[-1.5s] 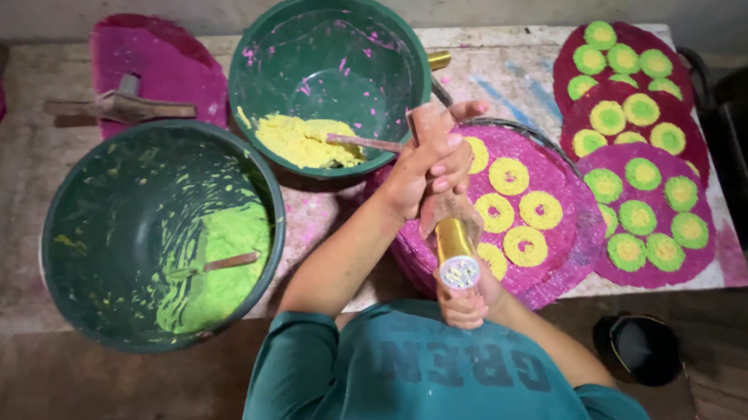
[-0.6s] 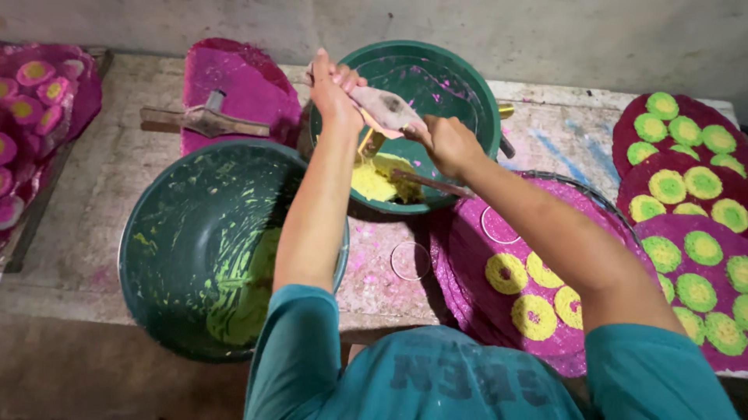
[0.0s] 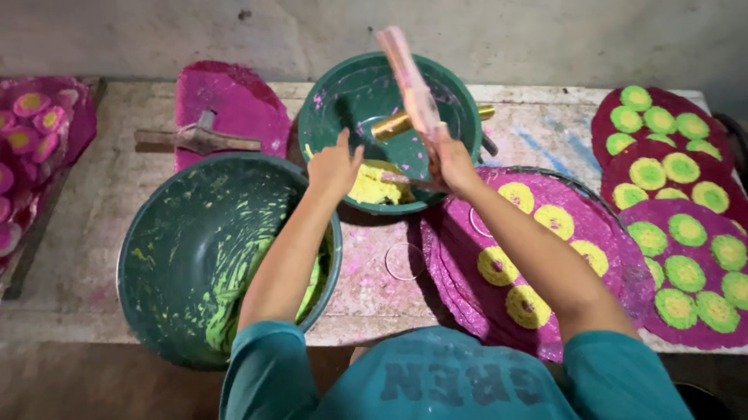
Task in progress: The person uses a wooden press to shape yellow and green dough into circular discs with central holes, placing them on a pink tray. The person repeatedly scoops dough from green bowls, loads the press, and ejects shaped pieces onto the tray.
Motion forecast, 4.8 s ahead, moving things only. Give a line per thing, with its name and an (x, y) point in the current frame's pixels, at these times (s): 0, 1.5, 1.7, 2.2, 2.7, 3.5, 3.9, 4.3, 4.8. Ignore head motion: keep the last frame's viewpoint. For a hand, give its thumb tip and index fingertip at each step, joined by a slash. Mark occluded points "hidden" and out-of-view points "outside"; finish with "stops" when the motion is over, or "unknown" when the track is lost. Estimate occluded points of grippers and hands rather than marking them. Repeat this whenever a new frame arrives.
wooden press with brass barrel for yellow dough: (417, 107) (596, 271) (601, 276) (598, 283) (481, 391) (354, 300) (447, 303) (451, 311) (441, 306)
left hand: (364, 144)/(345, 126) (576, 312)/(617, 303) (580, 318)/(616, 307) (569, 324)/(591, 315) (563, 417)/(559, 414) (334, 313)/(352, 298) (421, 344)/(437, 335) (422, 354)/(445, 333) (425, 350)/(445, 336)
right hand: (440, 131)/(429, 160) (582, 292)/(557, 330) (585, 299)/(562, 337) (604, 296)/(564, 334) outside/(549, 361) (538, 317)/(554, 314) (533, 298)/(541, 272) (543, 366)/(540, 385) (548, 334)/(522, 355)

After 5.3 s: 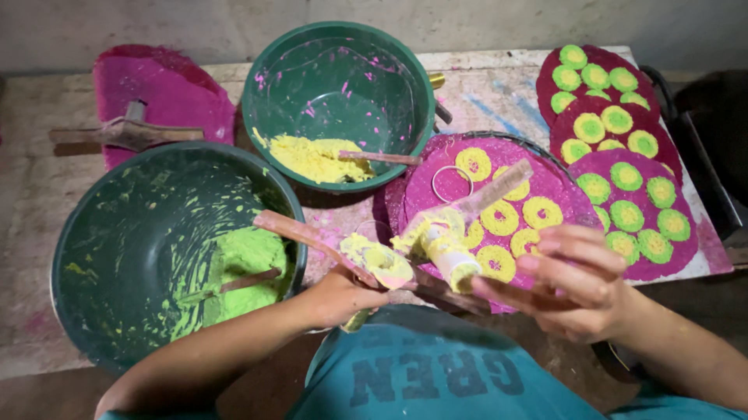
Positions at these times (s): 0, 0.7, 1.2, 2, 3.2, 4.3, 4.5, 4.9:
wooden press with brass barrel for yellow dough: (403, 257) (401, 254) (398, 252) (367, 200) (321, 210) (230, 79) (236, 88) (248, 83)
wooden spatula with yellow dough: (376, 156) (376, 156) (376, 156) (376, 156) (376, 156) (345, 167) (338, 187) (315, 184)
left hand: (394, 300)/(410, 283) (384, 296)/(407, 273) (384, 292)/(404, 273) (370, 222)/(344, 163) (315, 219)/(258, 199) (250, 95)/(254, 89) (263, 97)/(263, 98) (273, 93)/(271, 90)
right hand: (480, 284)/(525, 298) (484, 275)/(493, 281) (470, 277)/(503, 283) (381, 204)/(366, 194) (414, 173)/(398, 155) (363, 178)/(363, 172) (353, 204)/(352, 194) (327, 202)/(324, 195)

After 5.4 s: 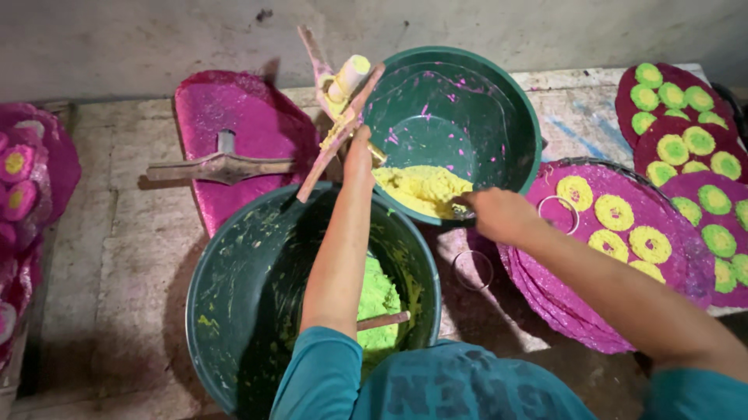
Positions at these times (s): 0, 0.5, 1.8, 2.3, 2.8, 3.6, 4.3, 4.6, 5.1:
wooden press with brass barrel for yellow dough: (341, 117) (345, 103) (519, 169) (530, 175) (535, 237) (534, 239) (497, 182) (504, 171) (480, 176)
wooden spatula with yellow dough: (460, 204) (483, 211) (586, 244) (598, 236) (694, 257) outside (562, 247) (548, 203) (555, 183)
left hand: (367, 129)/(361, 123) (370, 125)/(359, 117) (540, 185)/(517, 136) (541, 189)/(544, 139) (545, 249)/(545, 211) (535, 250)/(523, 202) (504, 201)/(469, 159) (506, 194)/(499, 158) (479, 190)/(465, 147)
right hand: (483, 213)/(455, 200) (499, 220)/(482, 204) (594, 262)/(582, 231) (607, 254)/(599, 226) (631, 273)/(621, 257) (703, 283)/(680, 258) (584, 263)/(573, 233) (569, 229)/(553, 203) (574, 201)/(546, 191)

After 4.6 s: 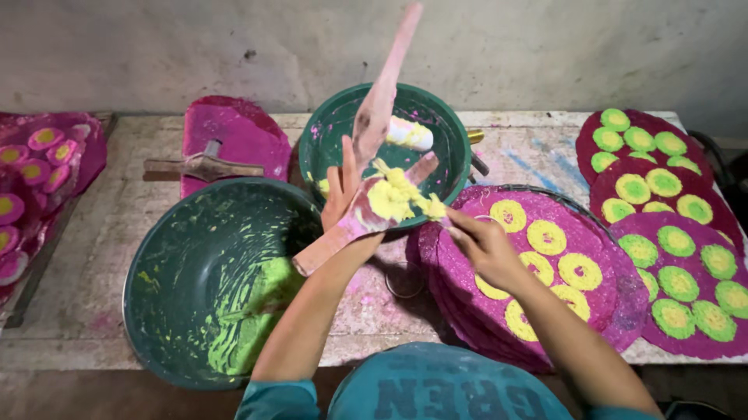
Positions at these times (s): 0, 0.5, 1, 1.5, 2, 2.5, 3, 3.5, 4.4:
wooden press with brass barrel for yellow dough: (380, 175) (339, 170) (255, 150) (465, 271) (550, 307) (696, 332) (659, 311) (636, 316) (552, 295)
wooden spatula with yellow dough: (442, 215) (438, 194) (408, 213) (388, 236) stops
thin white ring: (484, 229) (484, 229) (484, 229) (484, 229) (484, 229) (484, 229) (484, 229) (495, 285) (496, 286)
left hand: (386, 196)/(371, 163) (351, 186)/(312, 141) (293, 182)/(280, 168) (450, 299)/(463, 268) (520, 344)/(534, 320) (443, 256)/(426, 241) (452, 330)/(437, 315) (515, 309)/(479, 250) (477, 227)/(514, 205)
right hand: (453, 238)/(445, 215) (443, 206)/(429, 200) (394, 195)/(389, 199) (546, 253)/(563, 175) (590, 349)/(603, 273) (673, 417)/(635, 353) (642, 386)/(614, 339) (617, 392)/(595, 350) (610, 321)/(556, 347)

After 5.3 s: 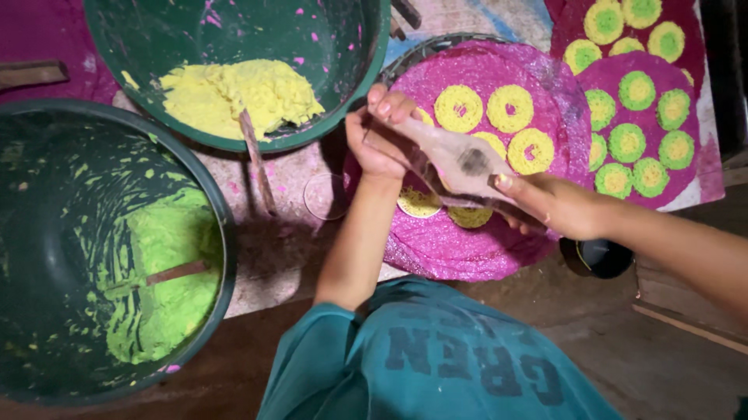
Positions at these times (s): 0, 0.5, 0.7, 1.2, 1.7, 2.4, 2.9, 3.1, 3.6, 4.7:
wooden press with brass barrel for yellow dough: (462, 166) (438, 174) (463, 163) (483, 149) (593, 167) outside outside stops
wooden press with brass barrel for green dough: (403, 12) (403, 12) (403, 12) (403, 12) (403, 12) (403, 12) outside outside (477, 187) (465, 118)
thin white ring: (418, 196) (418, 196) (418, 196) (418, 196) (430, 199) (326, 263) (314, 257) stops
left hand: (362, 110)/(370, 103) (339, 106)/(353, 105) (357, 99)/(374, 99) (388, 123)/(412, 134) (436, 221)/(406, 149) (346, 269)/(291, 234) (335, 261)/(290, 227) (345, 248)/(327, 225) (359, 61)/(432, 47) (348, 9)/(395, 32)
right hand: (499, 178)/(510, 223) (476, 184)/(486, 225) (496, 175)/(513, 214) (511, 169)/(501, 186) (609, 214)/(544, 181) outside (395, 17)/outside outside (530, 181)/(487, 206) (505, 121)/(489, 144)

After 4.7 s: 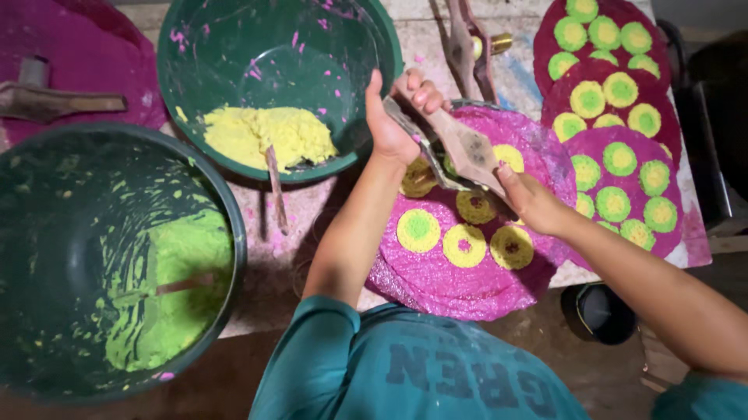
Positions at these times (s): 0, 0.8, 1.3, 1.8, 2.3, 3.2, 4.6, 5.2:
wooden press with brass barrel for green dough: (462, 154) (510, 206) (527, 236) (571, 197) (555, 162) (683, 172) outside outside
wooden spatula with green dough: (169, 287) (169, 287) (169, 287) (169, 287) (169, 287) (169, 287) hidden (151, 251)
left hand: (372, 69)/(408, 89) (417, 120)/(435, 133) (429, 144)/(448, 167) (452, 101)/(469, 120) (441, 83)/(457, 105) (427, 51)/(464, 65) (85, 387)/(126, 359) outside
right hand: (500, 169)/(486, 190) (536, 217)/(518, 256) (535, 240)/(531, 276) (558, 200)/(551, 231) (538, 176)/(534, 197) (524, 149)/(508, 161) (90, 300)/outside (159, 274)/(158, 262)

